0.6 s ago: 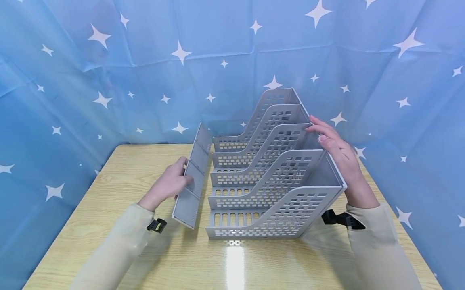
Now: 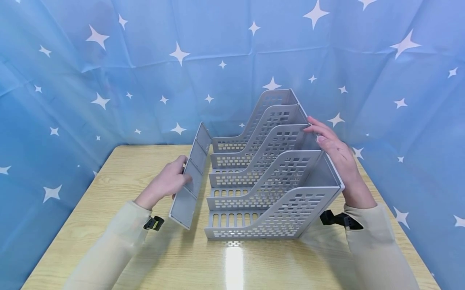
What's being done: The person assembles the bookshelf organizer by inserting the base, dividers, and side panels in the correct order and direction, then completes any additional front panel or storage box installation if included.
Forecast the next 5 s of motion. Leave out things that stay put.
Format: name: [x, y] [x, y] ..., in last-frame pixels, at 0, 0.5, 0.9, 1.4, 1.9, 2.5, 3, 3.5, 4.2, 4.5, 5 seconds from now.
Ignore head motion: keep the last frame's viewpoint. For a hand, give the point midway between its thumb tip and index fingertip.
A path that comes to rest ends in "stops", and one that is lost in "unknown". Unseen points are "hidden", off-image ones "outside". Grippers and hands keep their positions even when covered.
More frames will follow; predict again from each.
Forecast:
long gray front panel: [191, 175] [196, 174] [201, 175] [204, 176] stops
left hand: [195, 172] [201, 170] [209, 171] [212, 173] [213, 175] [214, 173] [213, 173] [213, 173] [215, 175] [214, 139] [214, 135]

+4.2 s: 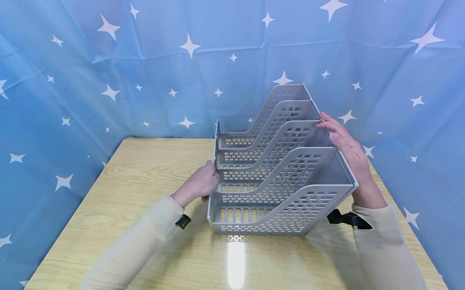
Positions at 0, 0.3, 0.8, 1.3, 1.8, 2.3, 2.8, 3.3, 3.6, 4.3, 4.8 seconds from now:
long gray front panel: [215, 172] [214, 171] [213, 171] [215, 173] [216, 174] [216, 176] [215, 176] [217, 179] [216, 182] [219, 202] [235, 201]
gray slotted file organizer: [282, 172] [281, 172] [281, 171] [282, 170] [282, 169] [281, 170] [279, 170] [275, 165] [272, 163] [261, 160] [250, 151]
left hand: [222, 171] [222, 134] [222, 130] [223, 135] [224, 139] [224, 141] [223, 141] [220, 143] [216, 147] [206, 166] [222, 186]
right hand: [329, 130] [329, 130] [329, 130] [328, 130] [329, 130] [329, 129] [328, 128] [336, 119] [345, 133] [345, 141] [304, 166]

